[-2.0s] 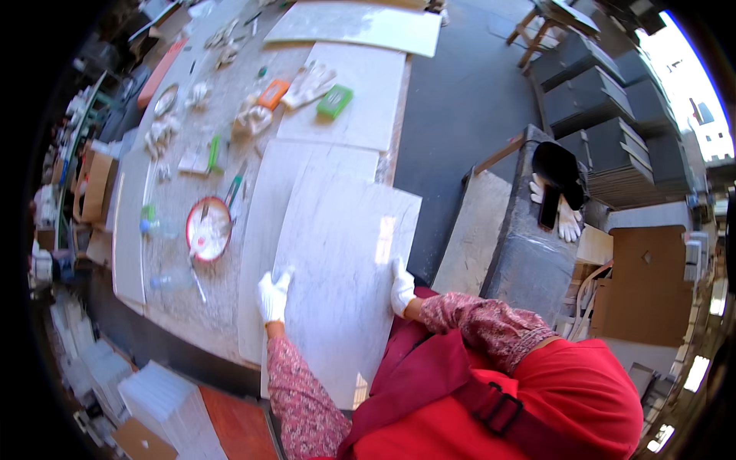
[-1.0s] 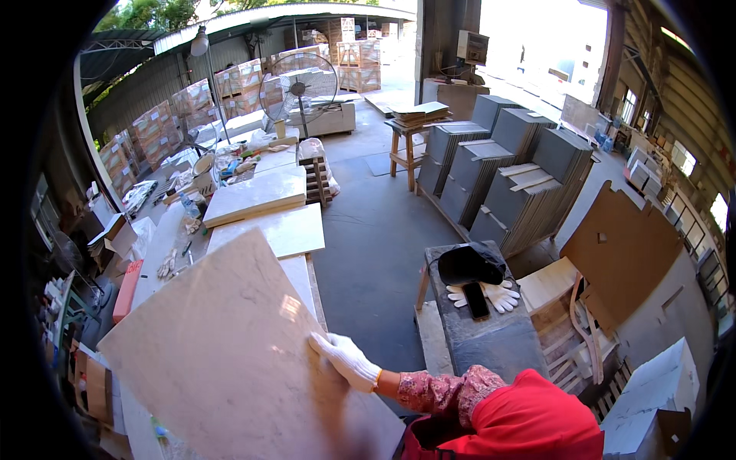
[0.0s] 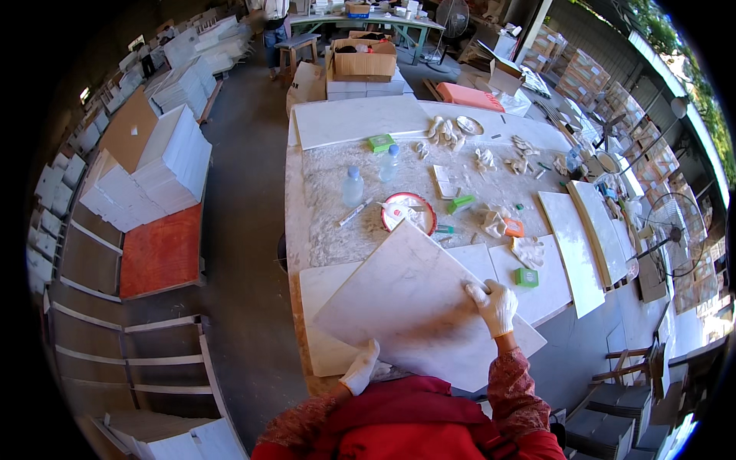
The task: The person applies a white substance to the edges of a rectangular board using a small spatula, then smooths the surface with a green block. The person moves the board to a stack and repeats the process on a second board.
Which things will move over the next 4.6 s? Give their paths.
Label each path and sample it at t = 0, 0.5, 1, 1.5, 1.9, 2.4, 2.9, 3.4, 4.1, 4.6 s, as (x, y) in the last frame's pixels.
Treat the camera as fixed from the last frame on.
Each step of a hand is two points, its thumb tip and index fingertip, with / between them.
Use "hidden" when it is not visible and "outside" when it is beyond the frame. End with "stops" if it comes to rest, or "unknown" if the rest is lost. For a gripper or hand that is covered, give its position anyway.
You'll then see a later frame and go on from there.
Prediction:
white marble tile: (416, 308) (415, 294) (421, 301) (414, 300) (414, 299) (413, 289) stops
flat metal spatula blade: (429, 235) (429, 235) (429, 235) (418, 232) (408, 231) (412, 230) (411, 228) (412, 224) (416, 227) (419, 228)
small white glue bottle with red label: (396, 212) (396, 212) (396, 212) (396, 212) (396, 212) (396, 212) (396, 212) (396, 212) (409, 211) (417, 235)
left hand: (373, 340)/(384, 352) (374, 264)/(362, 258) (383, 245)/(380, 255) (380, 244)/(378, 257) (383, 246)/(379, 258) (386, 242)/(383, 251) (384, 247)/(381, 253) stops
right hand: (468, 286)/(484, 297) (457, 273)/(465, 287) (444, 245)/(444, 241) (426, 236)/(427, 236) (417, 230)/(418, 231) (423, 232)/(422, 231) (423, 232)/(422, 230) (423, 225)/(423, 224) (406, 217)/(411, 209) (414, 237)/(416, 229)

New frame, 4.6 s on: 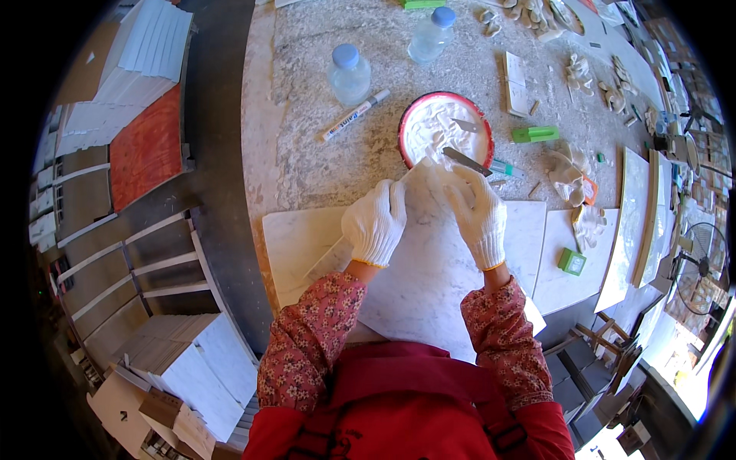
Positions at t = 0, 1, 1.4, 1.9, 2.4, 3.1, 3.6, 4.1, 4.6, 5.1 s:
white marble tile: (428, 270) (425, 271) (422, 275) (437, 270) (448, 267) (423, 293) (437, 398) (431, 381) (432, 380) (437, 372)
small white glue bottle with red label: (458, 187) (452, 139) (439, 113) stops
left hand: (397, 188)/(392, 196) (403, 188)/(393, 194) (414, 196)/(390, 197) (406, 172)/(392, 185) (404, 158)/(386, 170) (384, 343)/(376, 334) (416, 377)/(400, 370) (415, 360)/(387, 365) (409, 359)/(387, 368) (404, 353)/(386, 359)
right hand: (451, 187)/(459, 171) (456, 149)/(460, 141) (466, 143)/(482, 124) (532, 332)/(523, 325) (550, 320)/(535, 318) (530, 310)/(520, 294) (590, 271)/(588, 253) (467, 153)/(478, 149) (466, 156)/(467, 152) (476, 163)/(470, 162)

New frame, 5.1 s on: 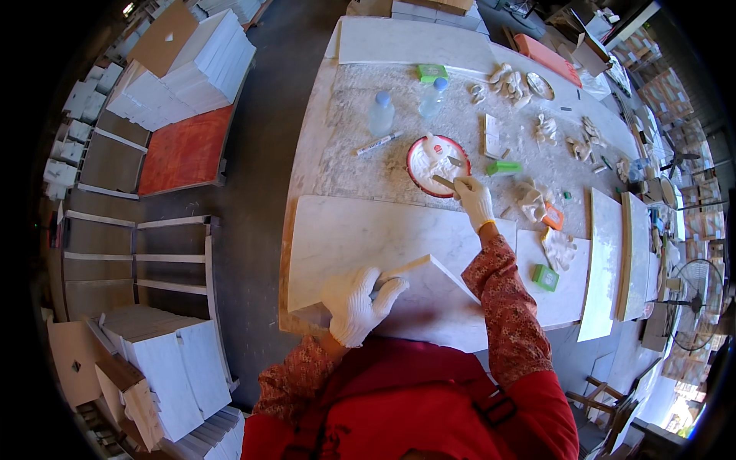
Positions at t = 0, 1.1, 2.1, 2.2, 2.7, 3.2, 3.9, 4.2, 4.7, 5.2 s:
flat metal spatula blade: (445, 183) (462, 259) (469, 239) (473, 215) (451, 183) (454, 183) stops
small white glue bottle with red label: (434, 146) (434, 146) (434, 146) (434, 146) (434, 146) (438, 146) (488, 265) (485, 275) stops
right hand: (457, 182)/(454, 184) (488, 261)/(485, 255) (496, 245)/(493, 238) (495, 221)/(492, 215) (456, 175)/(459, 174) (428, 150)/(442, 146) (502, 251)/(494, 240) (497, 262)/(492, 250) stops

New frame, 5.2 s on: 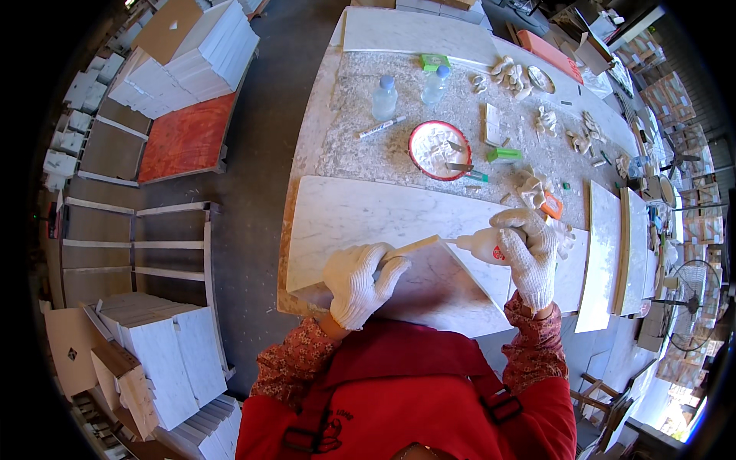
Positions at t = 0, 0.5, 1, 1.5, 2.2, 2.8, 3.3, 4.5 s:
white marble tile: (423, 288) (423, 286) (417, 286) (401, 268) (406, 283) (373, 286) (376, 291) (370, 292)
small white glue bottle with red label: (488, 245) (498, 214) (442, 136) (429, 135) stops
right hand: (498, 234)/(493, 225) (514, 191)/(494, 192) (440, 136)/(446, 130) (451, 192)/(437, 190) (466, 291)/(468, 293) (431, 283)/(424, 285) (460, 165)/(462, 160) (471, 171)/(471, 170)

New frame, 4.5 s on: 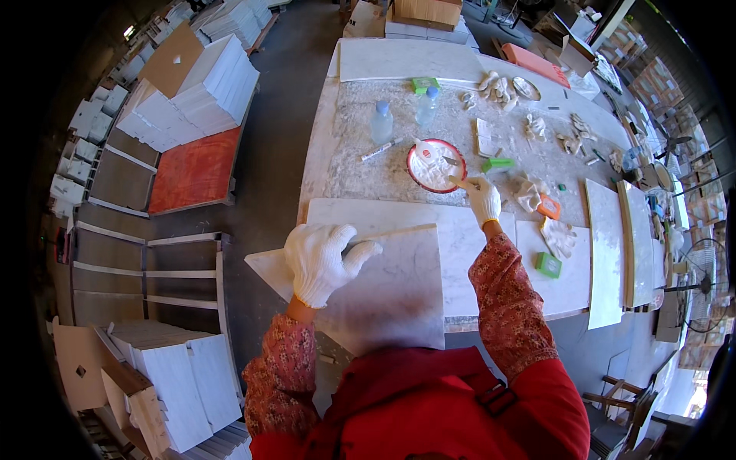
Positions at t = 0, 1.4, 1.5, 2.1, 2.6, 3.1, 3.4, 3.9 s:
white marble tile: (379, 290) (380, 315) (380, 316) (382, 317) (380, 316) (375, 310) (362, 314) (325, 299)
flat metal spatula blade: (458, 182) (470, 274) (470, 272) (470, 270) (462, 252) (451, 178) hidden hidden
left hand: (380, 247)/(350, 243) (382, 291)/(341, 281) (381, 291)/(342, 281) (381, 291)/(342, 281) (383, 292)/(340, 284) (389, 291)/(343, 291) (389, 285)/(349, 281) (384, 280)/(358, 272)
right hand: (467, 182)/(468, 181) (498, 266)/(491, 258) (498, 266)/(491, 258) (498, 264)/(490, 257) (488, 242)/(481, 237) (458, 178)/(458, 178) (432, 161)/(439, 154) (423, 158)/(429, 153)

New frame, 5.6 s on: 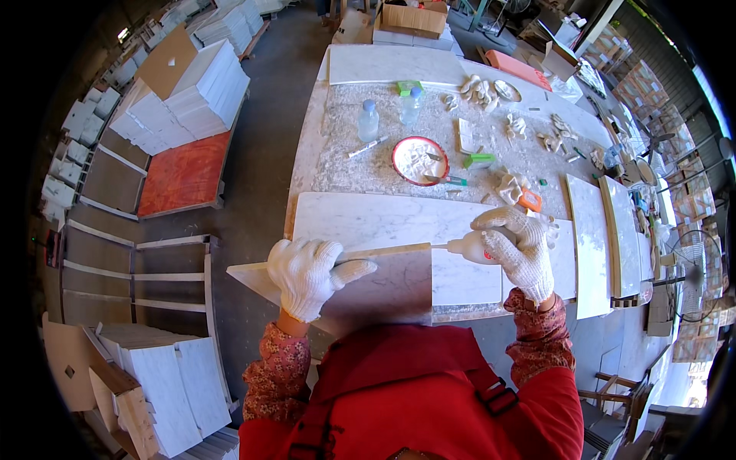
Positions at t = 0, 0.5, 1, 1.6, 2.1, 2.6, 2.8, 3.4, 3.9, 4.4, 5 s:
white marble tile: (368, 291) (367, 289) (361, 280) (359, 285) (351, 290) (366, 295) (357, 301) (351, 289) (354, 283) (351, 289) (349, 297)
flat metal spatula blade: (436, 178) (436, 178) (436, 178) (436, 178) (436, 178) (436, 178) (436, 178) hidden hidden hidden (380, 167)
small white glue bottle with red label: (476, 246) (470, 183) (417, 149) (406, 151) (406, 151) (406, 151) (406, 151) hidden hidden hidden hidden
left hand: (374, 263)/(329, 265) (374, 267)/(331, 268) (374, 260)/(336, 262) (373, 254)/(336, 257) (328, 244)/(302, 250) (303, 265)/(303, 275) (310, 267)/(302, 278) (312, 254)/(302, 262) (319, 254)/(311, 261) (317, 261)/(309, 268) (315, 270)/(307, 276)
right hand: (484, 235)/(475, 228) (474, 188)/(460, 182) (407, 151)/(411, 150) (414, 291)/(408, 288) (416, 302)/(420, 301) (432, 284)/(452, 285) (420, 288)/(437, 287) (448, 170)/(452, 159) (440, 165)/(436, 161) (404, 153)/(402, 150) (397, 164)/(393, 168)

